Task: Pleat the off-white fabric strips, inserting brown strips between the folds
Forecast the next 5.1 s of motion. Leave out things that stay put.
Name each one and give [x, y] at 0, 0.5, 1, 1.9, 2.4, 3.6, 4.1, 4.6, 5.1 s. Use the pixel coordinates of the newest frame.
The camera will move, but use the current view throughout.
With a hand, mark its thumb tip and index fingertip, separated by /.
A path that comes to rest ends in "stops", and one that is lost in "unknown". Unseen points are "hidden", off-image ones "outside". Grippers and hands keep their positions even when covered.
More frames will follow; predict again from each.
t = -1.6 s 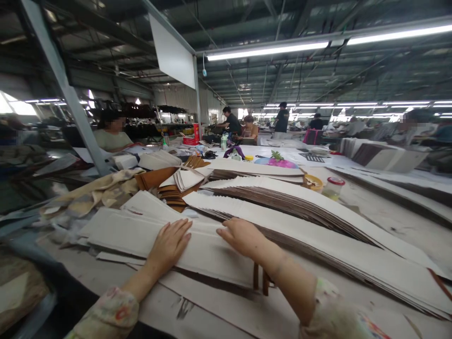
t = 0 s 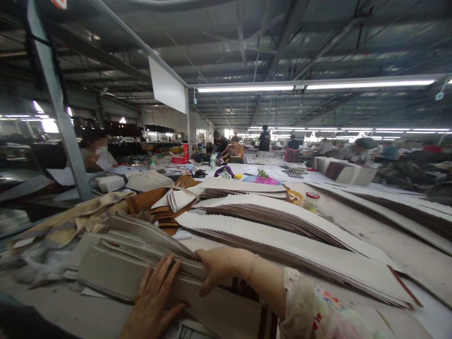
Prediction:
thick stack of off-white strips with brown backing: [177, 273] [282, 284] [295, 292] [266, 323] [271, 318] [285, 292] [273, 297] [277, 294] [273, 291]
left hand: [182, 296]/[179, 264] [263, 284]/[264, 240] [283, 316]/[285, 257] outside outside/[299, 297] [290, 316]/[289, 272] [294, 326]/[290, 274] [294, 320]/[291, 273] [293, 319]/[290, 273]
right hand: [201, 302]/[195, 260] [330, 302]/[287, 258] outside/[299, 282] [311, 309]/[295, 274] [318, 309]/[311, 316] outside outside/[390, 282] outside/[437, 303] outside

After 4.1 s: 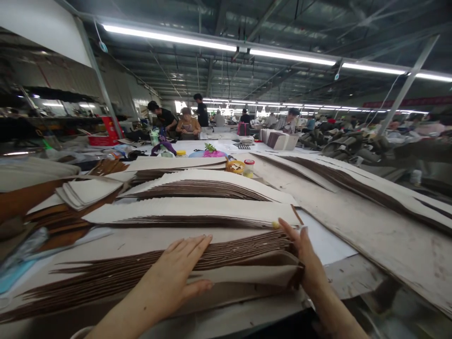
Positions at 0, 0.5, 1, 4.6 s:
thick stack of off-white strips with brown backing: [177, 273] [178, 270] [176, 268] [188, 336]
left hand: [206, 284]/[210, 240] [208, 279]/[211, 239] [207, 278]/[211, 238] outside
right hand: [309, 226]/[285, 219] [322, 227]/[304, 224] [292, 265]/[292, 262] unknown

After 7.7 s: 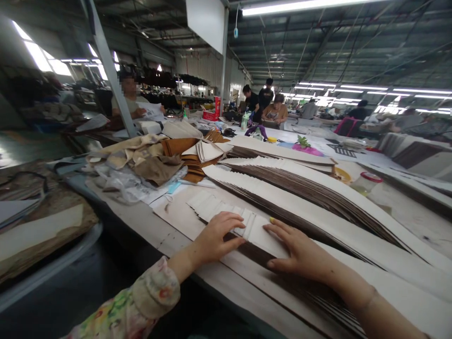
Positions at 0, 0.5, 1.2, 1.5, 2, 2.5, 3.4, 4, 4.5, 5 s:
thick stack of off-white strips with brown backing: [311, 264] [304, 258] [299, 254] [297, 252] [295, 254] [295, 254] [294, 253] [296, 253] [294, 252] [289, 252]
left hand: [243, 242]/[245, 233] [248, 247]/[247, 238] [238, 235]/[248, 233] [228, 226]/[236, 221] [230, 231]/[236, 228] [237, 231]/[236, 230] [237, 242]/[235, 229] [235, 234]/[234, 226] [237, 230]/[237, 230] [230, 235]/[228, 225]
right hand: [272, 264]/[266, 226] [275, 262]/[268, 229] [270, 256]/[265, 228] [270, 255]/[265, 227] [269, 252]/[264, 231] [268, 251]/[263, 232] [284, 250]/[260, 234] [281, 250]/[260, 236] [265, 247]/[259, 232] [277, 249]/[258, 234]

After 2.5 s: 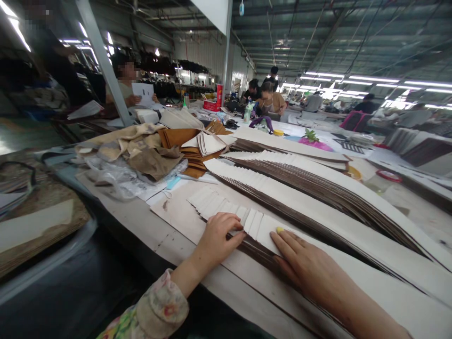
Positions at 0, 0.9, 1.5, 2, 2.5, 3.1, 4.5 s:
left hand: [244, 234]/[243, 232] [244, 246]/[242, 232] [241, 237]/[240, 228] [245, 233]/[244, 233] [236, 238]/[234, 227] [231, 235]/[233, 225] [233, 239]/[237, 219]
right hand: [279, 257]/[272, 236] [296, 257]/[269, 238] [293, 257]/[269, 240] [275, 253]/[269, 235] [289, 256]/[267, 237] [283, 255]/[265, 237] [288, 255]/[265, 236]

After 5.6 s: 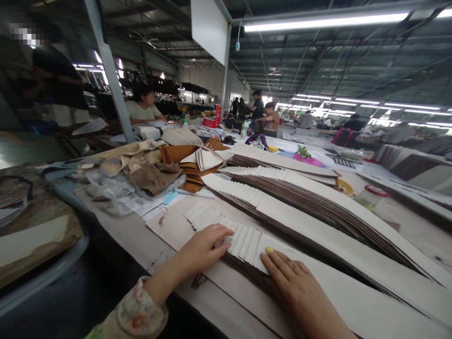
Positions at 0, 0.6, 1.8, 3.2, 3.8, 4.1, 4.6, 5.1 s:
thick stack of off-white strips with brown backing: [307, 281] [320, 286] [323, 289] [309, 285] [342, 316] [323, 300] [301, 284] [292, 283]
left hand: [230, 245]/[237, 236] [265, 215]/[264, 212] [257, 207]/[258, 211] [284, 224]/[274, 208] [260, 206]/[259, 205] [254, 265]/[259, 256] [231, 269]/[239, 251] [214, 252]/[214, 240]
right hand: [283, 275]/[262, 257] [274, 273]/[264, 256] [271, 278]/[264, 256] [402, 308]/[394, 318] [334, 312]/[319, 284] [322, 309]/[311, 283] [269, 284]/[263, 258] [269, 285]/[264, 258]

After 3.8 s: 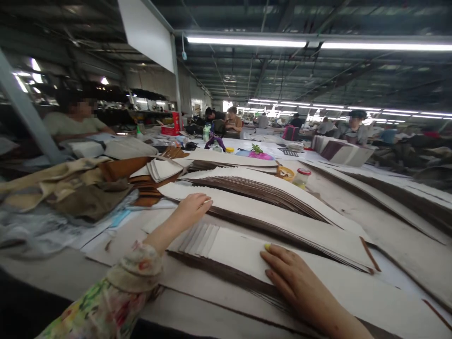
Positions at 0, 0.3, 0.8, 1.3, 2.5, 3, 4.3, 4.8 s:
thick stack of off-white strips with brown backing: [275, 273] [260, 266] [245, 260] [238, 262] [234, 259] stops
left hand: [211, 204]/[213, 204] [206, 259]/[212, 250] [187, 271]/[194, 252] [170, 262]/[171, 249] [166, 254]/[176, 251] [167, 255]/[168, 247] [169, 253]/[173, 248] [163, 247]/[171, 244]
right hand: [270, 272]/[261, 255] [261, 274]/[256, 257] [223, 271]/[217, 251] [222, 272]/[218, 250] [215, 270]/[214, 250] [213, 274]/[213, 250] [217, 271]/[216, 248] [217, 272]/[216, 249]

